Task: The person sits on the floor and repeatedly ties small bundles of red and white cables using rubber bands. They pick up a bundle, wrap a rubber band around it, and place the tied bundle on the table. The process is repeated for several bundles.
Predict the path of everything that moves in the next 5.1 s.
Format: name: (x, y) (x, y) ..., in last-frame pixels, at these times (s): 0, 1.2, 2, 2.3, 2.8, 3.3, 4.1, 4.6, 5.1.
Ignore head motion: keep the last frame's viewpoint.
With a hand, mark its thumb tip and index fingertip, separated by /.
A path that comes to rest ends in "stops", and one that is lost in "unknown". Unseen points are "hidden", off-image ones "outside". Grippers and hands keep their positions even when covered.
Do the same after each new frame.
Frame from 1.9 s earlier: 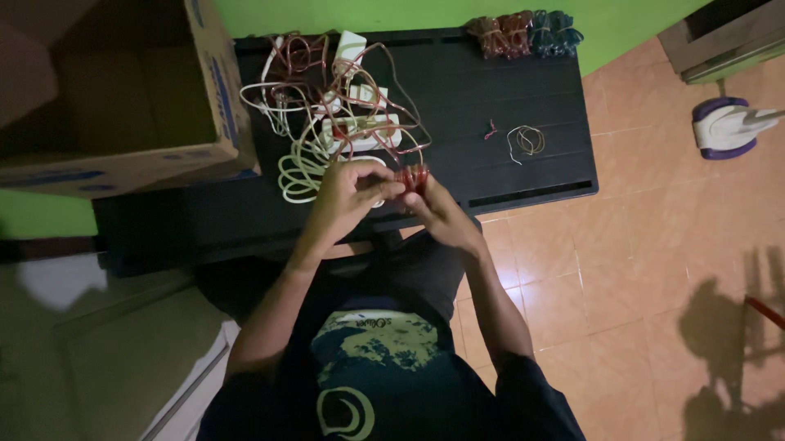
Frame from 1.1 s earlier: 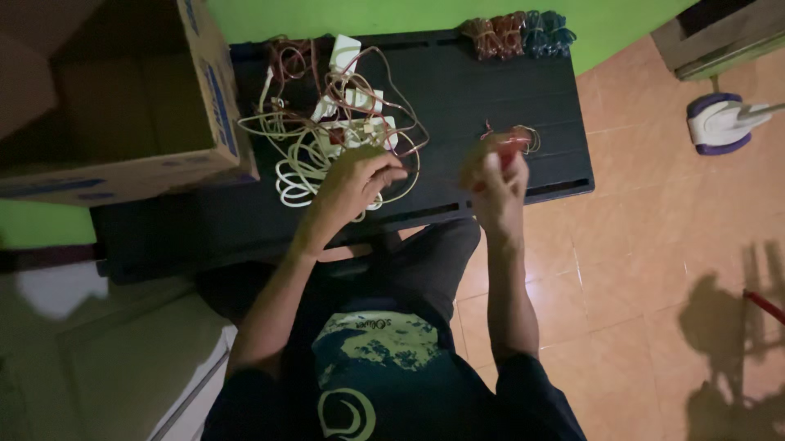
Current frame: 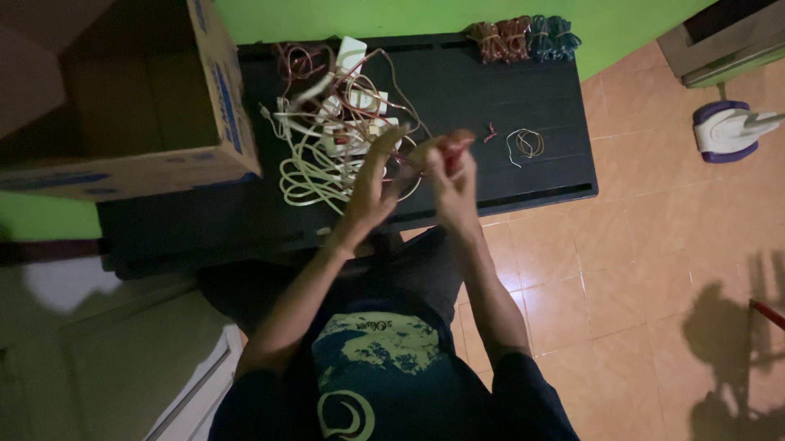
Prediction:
red cable coil: (454, 148) (754, 293) (472, 158) (421, 177) (420, 179) (420, 180) (456, 177) (440, 171) (432, 167)
left hand: (408, 165)/(405, 136) (314, 98)/(318, 90) (403, 187)/(404, 190) (401, 167)/(399, 174) (406, 192)/(406, 184) (421, 184)/(404, 176) (406, 186)/(406, 197) (414, 183)/(415, 185) (421, 180)/(409, 161)
right hand: (427, 150)/(419, 151) (712, 246)/(721, 245) (447, 173)/(455, 170) (405, 196)/(406, 186) (405, 196)/(399, 184) (400, 195)/(395, 197) (434, 191)/(442, 190) (421, 184)/(417, 184) (412, 173)/(413, 178)

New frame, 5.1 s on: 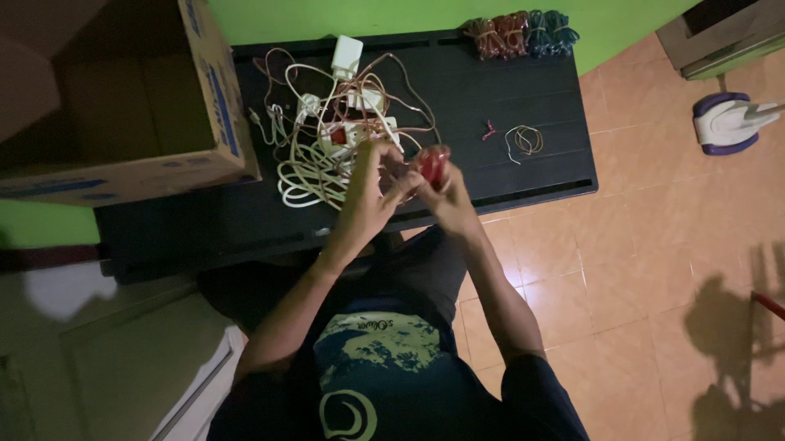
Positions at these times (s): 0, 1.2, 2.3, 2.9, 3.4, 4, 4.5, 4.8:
red cable coil: (430, 165) (443, 175) (523, 169) (430, 181) (443, 171) (413, 183) (427, 168) (507, 147)
left hand: (419, 178)/(408, 160) (415, 177)/(417, 168) (429, 214)/(447, 194) (411, 196)/(404, 191) (406, 183)/(405, 180) (405, 185)/(403, 187) (407, 185)/(394, 163) (415, 181)/(413, 178)
right hand: (411, 172)/(412, 176) (419, 184)/(420, 175) (495, 176)/(494, 168) (414, 193)/(415, 190) (417, 183)/(417, 180) (397, 207)/(397, 176) (408, 174)/(405, 172) (485, 148)/(486, 146)

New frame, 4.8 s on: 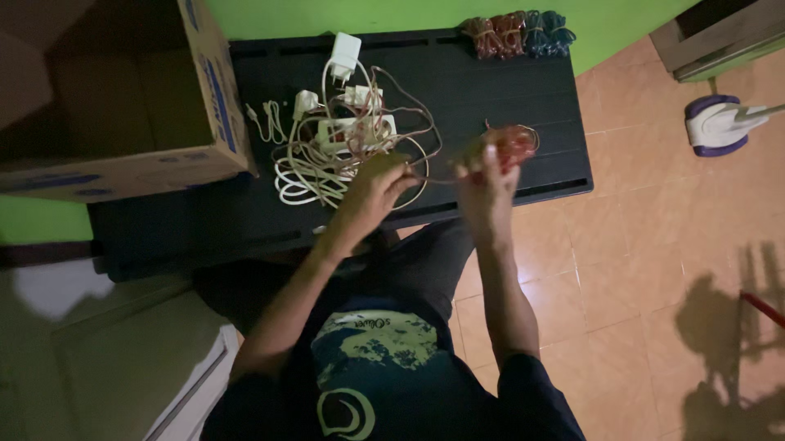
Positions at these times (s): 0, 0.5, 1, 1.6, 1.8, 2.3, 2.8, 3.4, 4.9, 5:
red cable coil: (509, 147) (501, 160) (449, 172) (434, 174) (426, 174) (430, 173) (434, 174) (400, 196) (404, 217) (393, 197)
left hand: (416, 180)/(414, 177) (399, 220)/(419, 176) (409, 195)/(407, 194) (406, 176)/(410, 160) (406, 179)/(413, 164) (406, 183)/(418, 167) (407, 209)/(405, 213) (384, 209)/(389, 210) (406, 222)/(403, 216) (396, 206)/(397, 203)
right hand: (487, 148)/(488, 146) (474, 162)/(474, 167) (433, 183)/(437, 177) (410, 185)/(413, 176) (407, 190)/(407, 176) (408, 187)/(413, 180) (414, 188)/(417, 181) (398, 210)/(399, 196) (405, 220)/(400, 171) (428, 201)/(435, 155)

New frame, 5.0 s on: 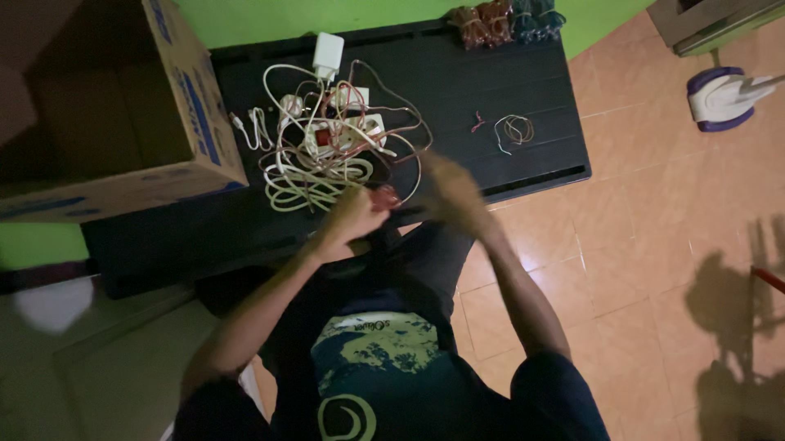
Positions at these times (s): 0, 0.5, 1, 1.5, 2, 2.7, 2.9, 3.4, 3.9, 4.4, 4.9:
red cable coil: (383, 198) (357, 191) (367, 191) (366, 196) (368, 201) (376, 192) (374, 185) (377, 166) (373, 171) (382, 189) (351, 168)
rubber band: hidden hidden hidden hidden (528, 132) (499, 141) (440, 173) (407, 153) (391, 185) stops
left hand: (386, 207)/(387, 204) (367, 201)/(365, 192) (376, 203)/(373, 194) (373, 209)/(374, 202) (373, 214)/(373, 212) (381, 201)/(381, 200) (385, 194)/(385, 192) (398, 171)/(401, 168) (394, 175)/(396, 172) (397, 199)/(392, 200) (379, 199)/(366, 196)
right hand: (417, 200)/(420, 154) (523, 135)/(529, 134) (503, 133)/(504, 134) (517, 134)/(521, 132) (529, 130)/(525, 134) (496, 153)/(494, 120) (440, 170)/(438, 149) (418, 152)/(415, 131) (413, 201)/(405, 196) (386, 228)/(383, 175) (417, 210)/(426, 207)

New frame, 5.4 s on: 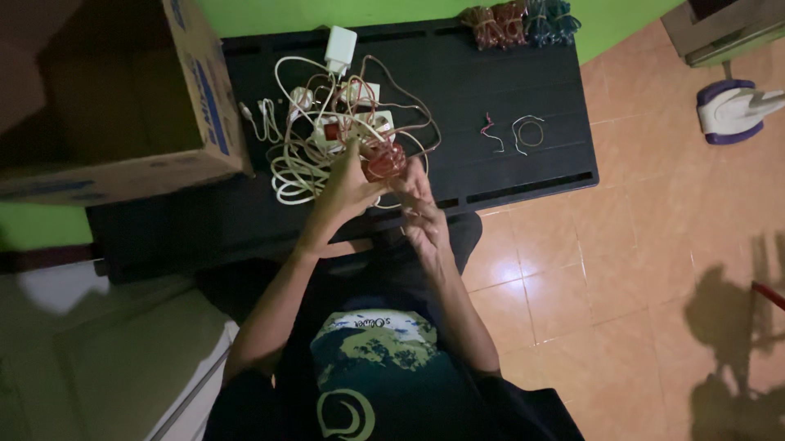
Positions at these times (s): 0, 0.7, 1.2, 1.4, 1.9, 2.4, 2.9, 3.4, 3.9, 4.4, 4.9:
red cable coil: (384, 162) (406, 198) (415, 193) (445, 168) (557, 54) (564, 54) (556, 63) stops
thin red cable: (408, 126) (408, 126) (408, 126) (408, 126) (408, 126) (408, 126) (408, 126) (379, 151) (384, 168) (391, 154) (399, 151)
rubber band: (395, 173) (406, 199) (415, 193) (453, 158) (520, 95) (564, 54) (556, 62) stops
left hand: (403, 182)/(380, 142) (393, 205)/(395, 179) (400, 192)/(402, 182) (410, 188)/(424, 151) (387, 185)/(395, 165) (386, 191)/(390, 181) (317, 183)/(298, 173) (347, 193)/(339, 185) (375, 185)/(373, 166) (379, 163)/(379, 150) (395, 166)/(385, 160)
right hand: (422, 203)/(412, 160) (396, 211)/(389, 187) (416, 215)/(414, 181) (445, 190)/(440, 160) (550, 74)/(561, 58) (554, 74)/(581, 53) (412, 177)/(409, 164) (359, 189)/(348, 182) (391, 175)/(376, 160) (393, 167)/(387, 155) (393, 171)/(381, 153)

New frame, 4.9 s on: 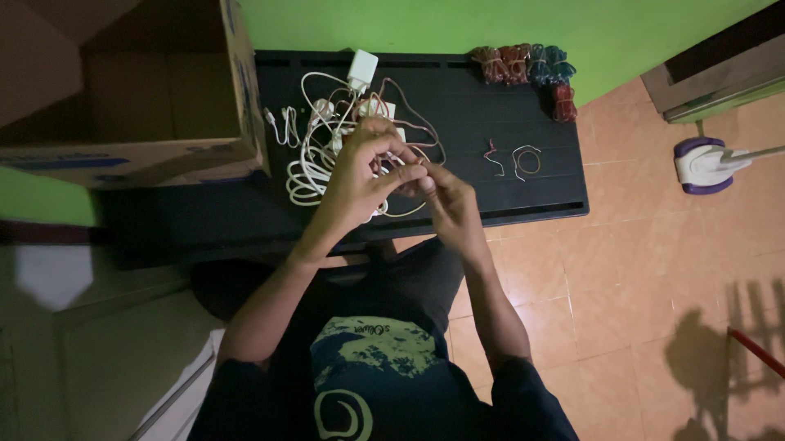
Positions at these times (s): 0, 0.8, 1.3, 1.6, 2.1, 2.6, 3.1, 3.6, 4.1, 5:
thin red cable: (421, 164) (431, 174) (495, 202) (521, 203) (460, 181) (459, 172) (454, 156) (568, 142) (534, 146) (429, 172)
left hand: (422, 174)/(412, 169) (426, 178)/(425, 171) (455, 217)/(458, 202) (480, 219)/(486, 191) (458, 188)/(460, 176) (451, 171)/(455, 160) (451, 163)/(456, 158) (416, 145)/(410, 144) (377, 165)/(409, 134) (430, 180)/(428, 175)
right hand: (419, 179)/(407, 163) (426, 190)/(410, 196) (511, 182)/(497, 195) (540, 185)/(521, 201) (469, 196)/(463, 188) (457, 187)/(455, 175) (429, 180)/(446, 158) (572, 151)/(543, 161) (534, 153)/(514, 161) (434, 185)/(428, 179)

